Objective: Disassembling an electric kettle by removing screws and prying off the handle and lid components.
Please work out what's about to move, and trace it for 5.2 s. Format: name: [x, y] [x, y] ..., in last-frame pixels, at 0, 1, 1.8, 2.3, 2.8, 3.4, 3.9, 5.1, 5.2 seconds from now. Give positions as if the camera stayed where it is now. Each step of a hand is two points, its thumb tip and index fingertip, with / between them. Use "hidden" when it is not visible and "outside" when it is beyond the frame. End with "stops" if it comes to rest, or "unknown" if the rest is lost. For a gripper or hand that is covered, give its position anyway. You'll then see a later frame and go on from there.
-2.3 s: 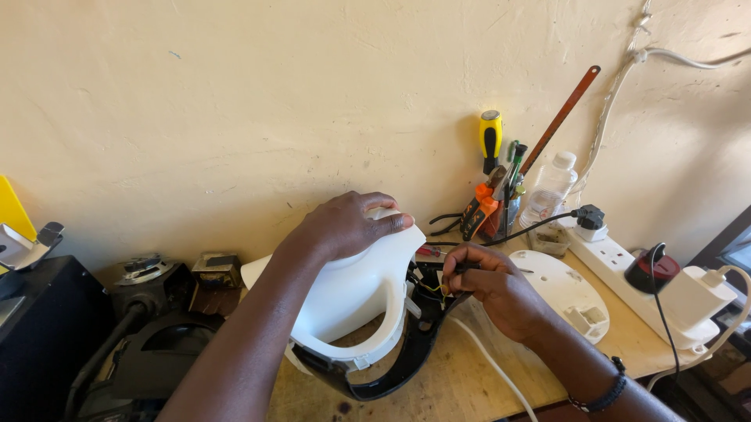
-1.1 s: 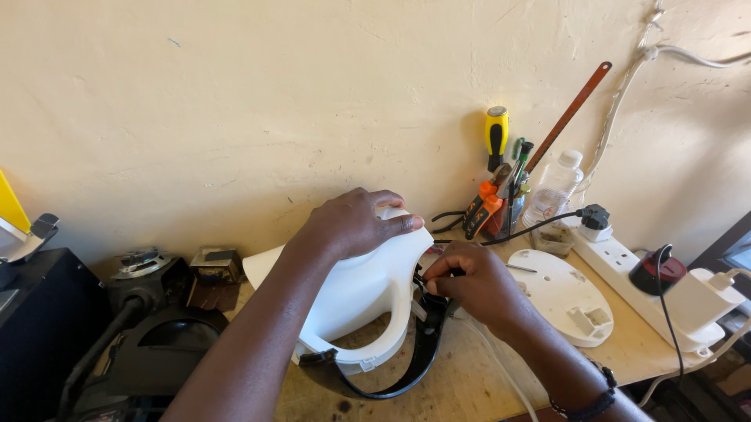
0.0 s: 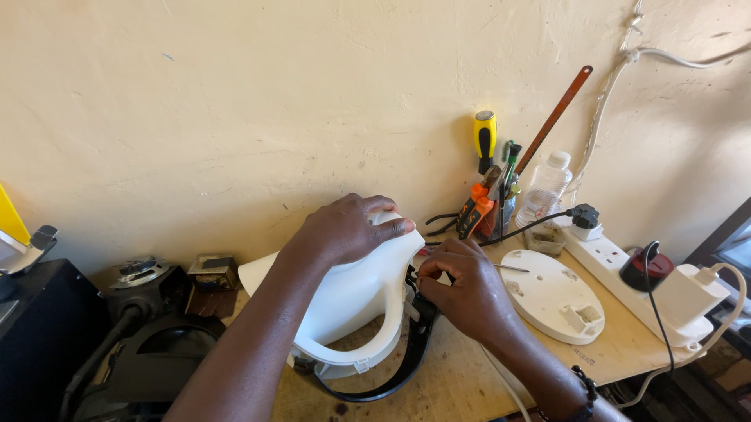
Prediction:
white electric kettle body: [349, 291] [350, 291] [348, 290] [350, 288] [349, 293] [351, 297] [351, 294] [332, 282] [324, 281]
black curved kettle handle cover: [414, 346] [419, 344] [420, 346] [420, 347] [414, 351] [416, 355] [416, 352] [430, 355] [432, 355]
left hand: [409, 219]/[393, 207] [412, 216]/[393, 205] [410, 217]/[393, 206] [408, 218]/[390, 204] [409, 218]/[389, 203] [411, 222]/[396, 208] [415, 223]/[397, 216] [432, 240]/[440, 233] [455, 268]/[453, 263]
right hand: [419, 279]/[419, 280] [417, 268]/[411, 265] [447, 245]/[435, 272] [437, 264]/[419, 266] [451, 246]/[437, 274] [421, 291]/[421, 286] [429, 288]/[450, 287] [458, 290]/[462, 278] [461, 288]/[466, 277]

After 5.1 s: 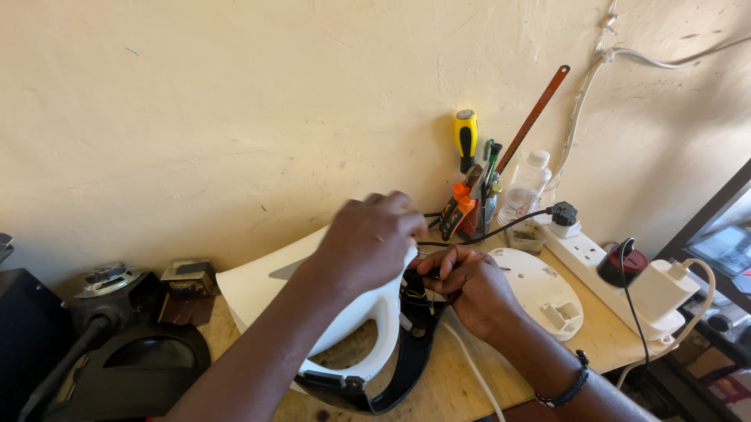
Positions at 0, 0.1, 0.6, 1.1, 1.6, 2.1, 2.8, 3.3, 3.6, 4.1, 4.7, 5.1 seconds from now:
white electric kettle body: [307, 287] [299, 286] [299, 286] [299, 286] [299, 286] [299, 286] [299, 286] [299, 286] [299, 286] [324, 293] stops
black curved kettle handle cover: [412, 358] [413, 357] [415, 357] [411, 357] [409, 356] [406, 361] [401, 363] [407, 374] [399, 378] [385, 364] [387, 356] [389, 357]
left hand: [412, 241]/[419, 233] [435, 268]/[433, 264] [419, 282]/[427, 285] [422, 260]/[411, 279] [414, 259]/[417, 272] [432, 276]/[424, 278] [429, 276]/[424, 277] [413, 289]/[431, 294] [407, 229]/[421, 227] [369, 206]/[357, 208] stops
right hand: [439, 290]/[443, 278] [442, 288]/[447, 277] [448, 288]/[449, 266] [438, 276]/[419, 247] [436, 281]/[417, 251] [443, 288]/[423, 265] [447, 296]/[432, 265] [446, 301]/[429, 269] [424, 297]/[422, 278] [404, 273]/[405, 269] [394, 293]/[401, 295] [399, 281]/[396, 285]

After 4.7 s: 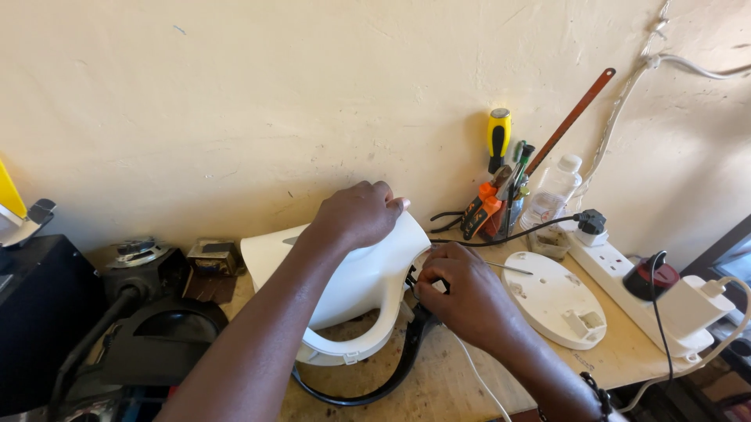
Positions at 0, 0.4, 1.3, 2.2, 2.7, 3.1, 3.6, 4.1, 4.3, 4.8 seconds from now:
white electric kettle body: [350, 279] [349, 283] [352, 287] [348, 284] [347, 284] [348, 288] [324, 293] stops
metal tweezers: hidden hidden hidden [516, 180] [490, 183] [450, 220] [417, 233] [409, 259] [415, 265] [416, 275]
left hand: [399, 198]/[383, 205] [397, 199]/[379, 206] [397, 202]/[384, 201] [378, 200]/[388, 200] [386, 195]/[384, 196] [382, 196]/[380, 194] [349, 190]/[334, 198] [353, 193]/[339, 200] [354, 192]/[342, 200] [361, 195]/[348, 208]
right hand: [417, 290]/[424, 293] [424, 278]/[421, 282] [457, 250]/[450, 244] [504, 204]/[512, 205] [512, 165]/[512, 169] [467, 231]/[469, 219] [429, 235]/[417, 228] [402, 259]/[404, 262] [409, 264]/[408, 266] [408, 276]/[418, 282]

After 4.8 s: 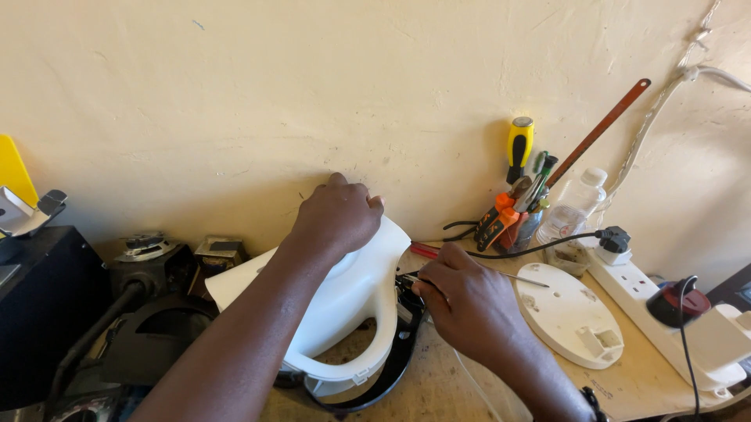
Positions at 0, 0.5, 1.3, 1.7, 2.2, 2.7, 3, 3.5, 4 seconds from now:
metal tweezers: [428, 282] [433, 294] [434, 296] [450, 305] [450, 306] [450, 303] [451, 298] stops
right hand: [420, 283]/[429, 290] [427, 297]/[430, 297] [429, 291]/[428, 297] [423, 288]/[427, 297] [421, 288]/[423, 298] [426, 291]/[423, 294] [435, 300]/[422, 302] [420, 283]/[423, 291] [421, 300]/[420, 291]

